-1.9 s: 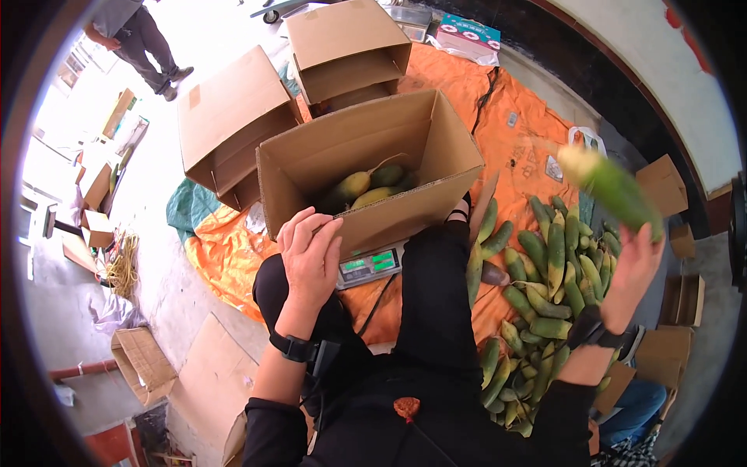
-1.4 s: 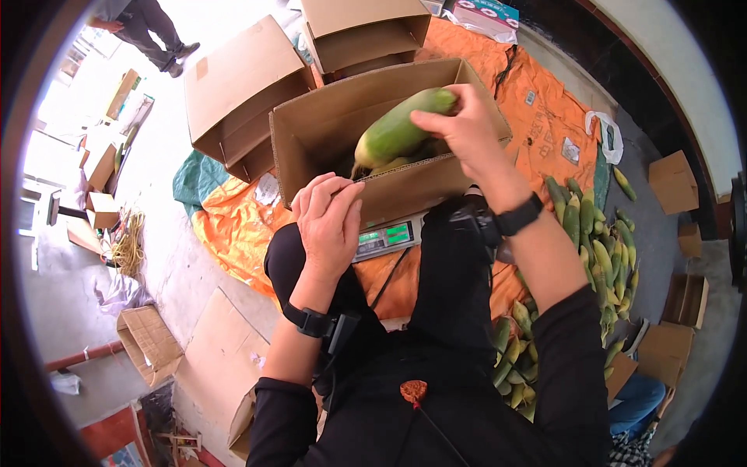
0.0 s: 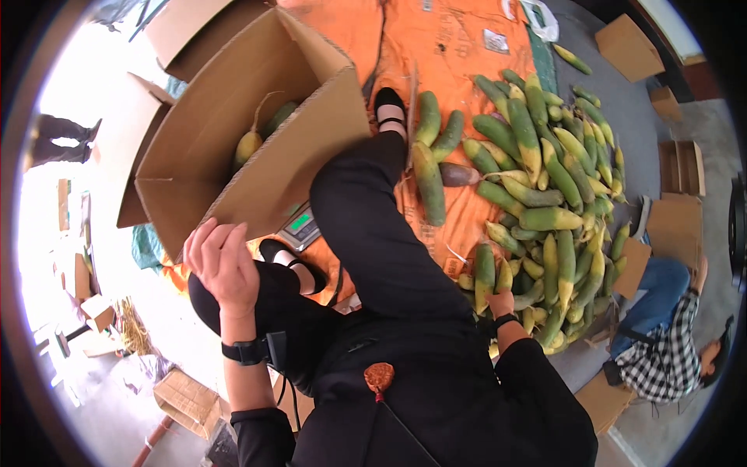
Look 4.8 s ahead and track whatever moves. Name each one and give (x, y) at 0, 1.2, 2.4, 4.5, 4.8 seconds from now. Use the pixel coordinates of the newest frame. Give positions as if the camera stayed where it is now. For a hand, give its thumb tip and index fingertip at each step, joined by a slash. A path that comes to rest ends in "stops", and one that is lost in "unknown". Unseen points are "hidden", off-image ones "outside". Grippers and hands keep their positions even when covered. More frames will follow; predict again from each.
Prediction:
green and yellow radish: (503, 280) (494, 178) (272, 149) stops
large green and yellow radish: hidden hidden hidden (165, 104) (179, 166)
left hand: (238, 236)/(242, 225) (237, 230)/(234, 218) (189, 236)/(186, 225) (83, 186)/(84, 170) (136, 156)/(143, 173)
right hand: (486, 298)/(495, 295) (497, 216)/(501, 190) (486, 159)/(488, 142) (239, 102)/(202, 50) (266, 87)/(249, 45)

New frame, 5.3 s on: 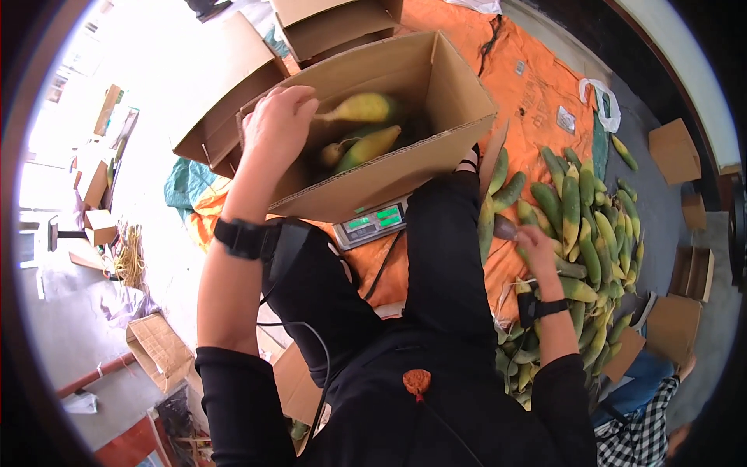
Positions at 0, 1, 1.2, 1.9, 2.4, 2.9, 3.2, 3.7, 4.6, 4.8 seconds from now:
large green and yellow radish: (366, 110) (408, 122) stops
tapered green and yellow radish: hidden (565, 325) (574, 337) (573, 325) (594, 244) (405, 69) (320, 141) (352, 134) stops
left hand: (313, 100)/(308, 95) (283, 206)/(284, 185) (283, 206)/(282, 188) (279, 203)/(280, 186) (296, 206)/(297, 190) (299, 199)/(300, 185) (298, 201)/(299, 187) (295, 200)/(298, 187) (285, 197)/(287, 184) (284, 198)/(287, 184)
right hand: (521, 237)/(521, 231) (553, 354)/(563, 352) (547, 364)/(556, 365) (572, 348)/(581, 349) (645, 260)/(655, 248) outside (326, 98)/(332, 77) (530, 171)/(529, 161) (512, 339)/(510, 338) (506, 348)/(506, 349)

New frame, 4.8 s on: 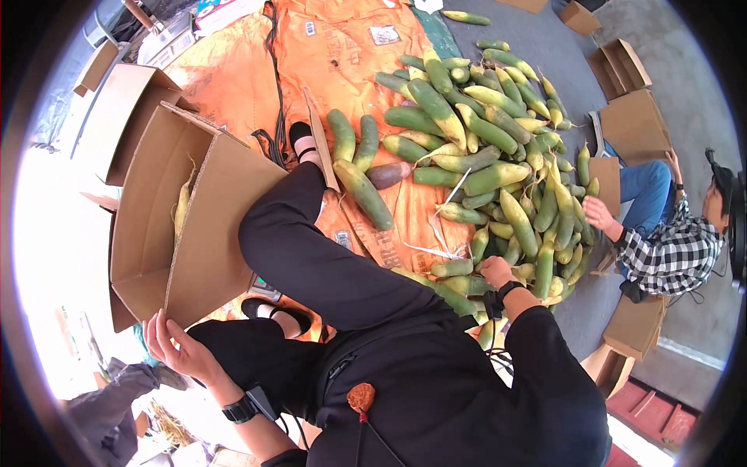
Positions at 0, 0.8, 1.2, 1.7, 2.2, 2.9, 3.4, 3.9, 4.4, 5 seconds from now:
small green radish: hidden hidden hidden (466, 259) (490, 178) (366, 94) (108, 143) (182, 175) (188, 201) (188, 201)
right hand: (480, 270)/(482, 271) (422, 283)/(417, 278) (426, 276)/(425, 275) (467, 259)/(466, 254) (527, 167)/(532, 163) (426, 23)/(439, 23) unknown

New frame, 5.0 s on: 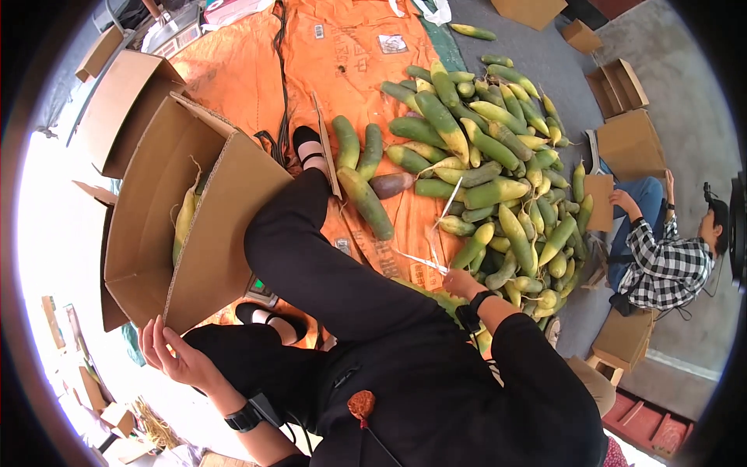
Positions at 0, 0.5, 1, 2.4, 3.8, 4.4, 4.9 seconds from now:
open cardboard box with radishes: (193, 216) (193, 216) (193, 216) (193, 216) (194, 202) (204, 187) (205, 184)
empty cardboard box: hidden hidden hidden (629, 280) (629, 280) (629, 280) outside
right hand: (446, 285)/(446, 286) (432, 274)/(431, 273) (428, 269)/(427, 268) (429, 270)/(426, 268) (246, 92)/(245, 81) (256, 85)/(253, 76) (260, 91)/(256, 80)

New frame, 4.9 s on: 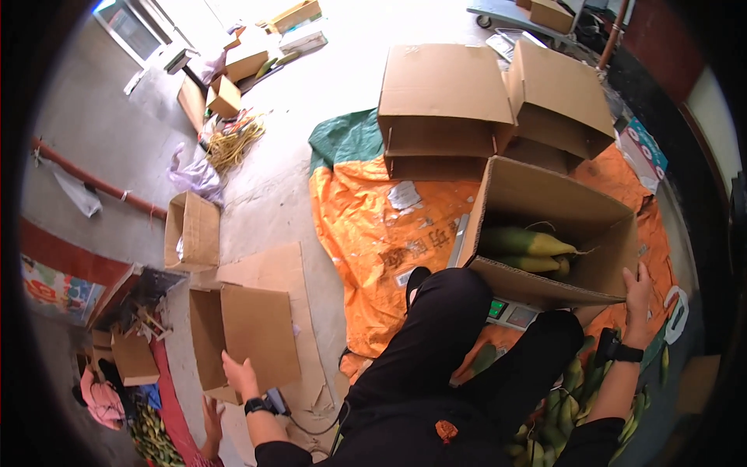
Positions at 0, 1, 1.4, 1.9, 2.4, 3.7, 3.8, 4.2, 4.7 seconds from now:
open cardboard box with radishes: (551, 236) (546, 244) (549, 242) (545, 242) (552, 239) (251, 343) (257, 351) (260, 370) (260, 370)
empty cardboard box: (243, 339) (234, 142) (367, 50) (448, 41) stops
left hand: (249, 361)/(222, 354) (197, 230)/(203, 216) (318, 77)/(332, 70) (459, 89)/(444, 87) (491, 223)/(466, 216) (197, 346)/(193, 344) (207, 362)/(200, 363) (212, 381)/(208, 385) (284, 211)/(287, 192)
right hand: (626, 270)/(629, 259) (620, 270)/(622, 261) (619, 273)/(622, 263) (617, 272)/(620, 262) (620, 258)/(628, 262) (316, 340)/(320, 337) (312, 358)/(314, 355) (326, 289)/(335, 289) (529, 240)/(524, 248)

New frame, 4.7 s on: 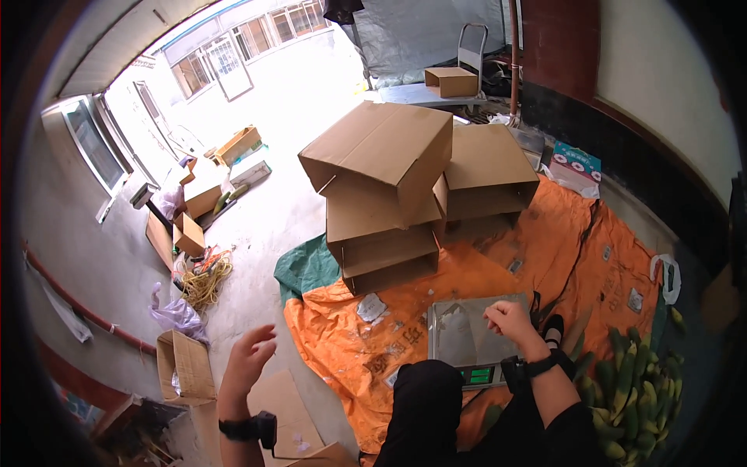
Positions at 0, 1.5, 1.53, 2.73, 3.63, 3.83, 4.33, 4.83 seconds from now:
empty cardboard box: (377, 158) (411, 169) (415, 172) (491, 302) (497, 302) stops
green radish with yellow tip: hidden hidden hidden hidden outside outside (597, 462) (652, 396)
left hand: (270, 346)/(269, 330) (358, 205)/(362, 190) (354, 210)/(358, 196) (433, 343)/(442, 337) (453, 344)/(458, 337) (455, 343)/(460, 336) (461, 341)/(467, 333) (470, 341)/(477, 334)
right hand: (485, 310)/(484, 318) (522, 298)/(524, 293) (527, 293)/(528, 289) (589, 297)/(589, 292) (576, 439)/(577, 442) (558, 463)/(558, 463) (583, 454)/(581, 455) (681, 396)/(674, 398)

